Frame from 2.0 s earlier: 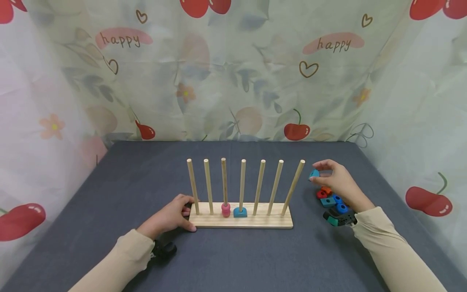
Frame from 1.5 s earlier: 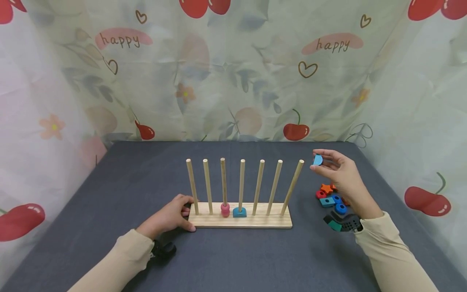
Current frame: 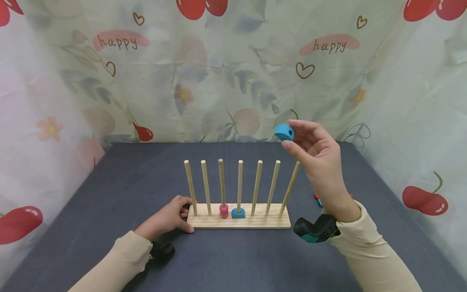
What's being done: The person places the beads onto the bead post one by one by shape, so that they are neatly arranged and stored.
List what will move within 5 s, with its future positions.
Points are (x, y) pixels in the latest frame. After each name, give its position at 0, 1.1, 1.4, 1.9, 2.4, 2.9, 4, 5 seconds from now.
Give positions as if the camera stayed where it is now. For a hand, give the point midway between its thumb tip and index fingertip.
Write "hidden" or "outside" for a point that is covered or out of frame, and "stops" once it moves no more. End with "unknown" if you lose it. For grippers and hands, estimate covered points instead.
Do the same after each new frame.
light blue semicircle bead: (284, 132) (244, 157) (241, 160) (240, 167) (240, 188) (239, 204) (238, 209) (239, 210)
right hand: (284, 134) (243, 157) (240, 160) (241, 164) (240, 184) (239, 201) (239, 206) (261, 221)

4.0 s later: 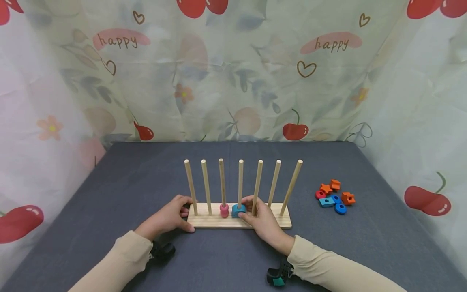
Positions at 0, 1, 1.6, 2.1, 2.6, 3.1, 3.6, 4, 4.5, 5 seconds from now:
light blue semicircle bead: (327, 202) (327, 202) (327, 202) (327, 202) (326, 202) (327, 203) (326, 202) (323, 195) (314, 174) (298, 174)
right hand: (240, 206) (262, 221) (313, 208) (323, 195) (322, 196) (319, 200) (318, 201) (316, 192) (310, 172) (296, 169)

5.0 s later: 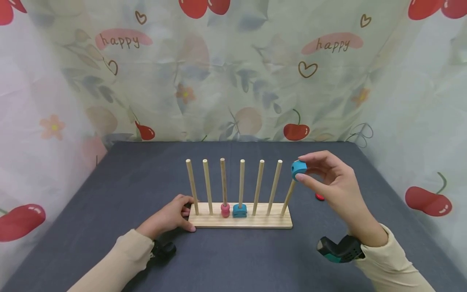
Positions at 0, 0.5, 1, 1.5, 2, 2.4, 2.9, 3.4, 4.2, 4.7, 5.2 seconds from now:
light blue semicircle bead: (299, 169) (285, 159) (262, 152) (246, 155) (241, 159) (243, 161) (242, 169) (241, 187) (240, 205) stops
right hand: (297, 168) (281, 157) (262, 152) (247, 153) (242, 157) (245, 158) (243, 167) (242, 184) (241, 202) (241, 205) (244, 208)

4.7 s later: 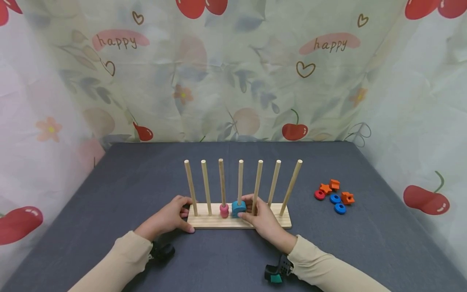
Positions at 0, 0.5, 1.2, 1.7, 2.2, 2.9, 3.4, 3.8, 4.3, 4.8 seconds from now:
dark blue round bead: (340, 208) (340, 208) (340, 208) (340, 208) (340, 208) (340, 208) (340, 208) (340, 208) (329, 185) (313, 164)
right hand: (239, 205) (243, 208) (267, 225) (308, 208) (337, 194) (337, 204) (334, 205) (333, 204) (321, 181) (307, 164)

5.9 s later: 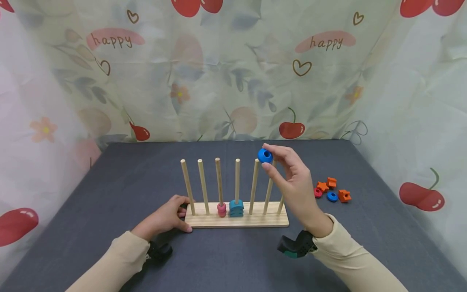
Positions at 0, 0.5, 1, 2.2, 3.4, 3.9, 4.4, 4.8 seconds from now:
dark blue round bead: (265, 156) (259, 158) (256, 168) (252, 204) (250, 211) stops
right hand: (264, 157) (257, 159) (256, 167) (251, 202) (251, 206) (251, 206) (265, 217) (291, 211)

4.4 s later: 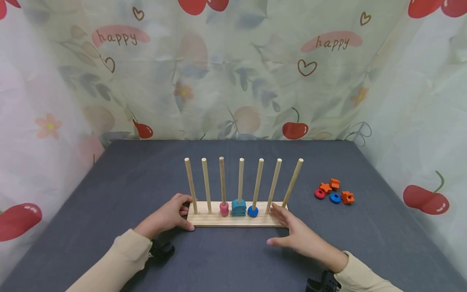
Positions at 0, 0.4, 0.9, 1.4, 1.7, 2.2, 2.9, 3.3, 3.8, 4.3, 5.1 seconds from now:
dark blue round bead: (335, 198) (335, 198) (335, 198) (335, 198) (335, 197) (333, 204) (329, 196) (320, 182) (308, 166) (289, 156) (266, 158)
right hand: (267, 217) (293, 212) (323, 179) (326, 189) (326, 193) (323, 200) (319, 193) (310, 179) (301, 165) (284, 157) (262, 159)

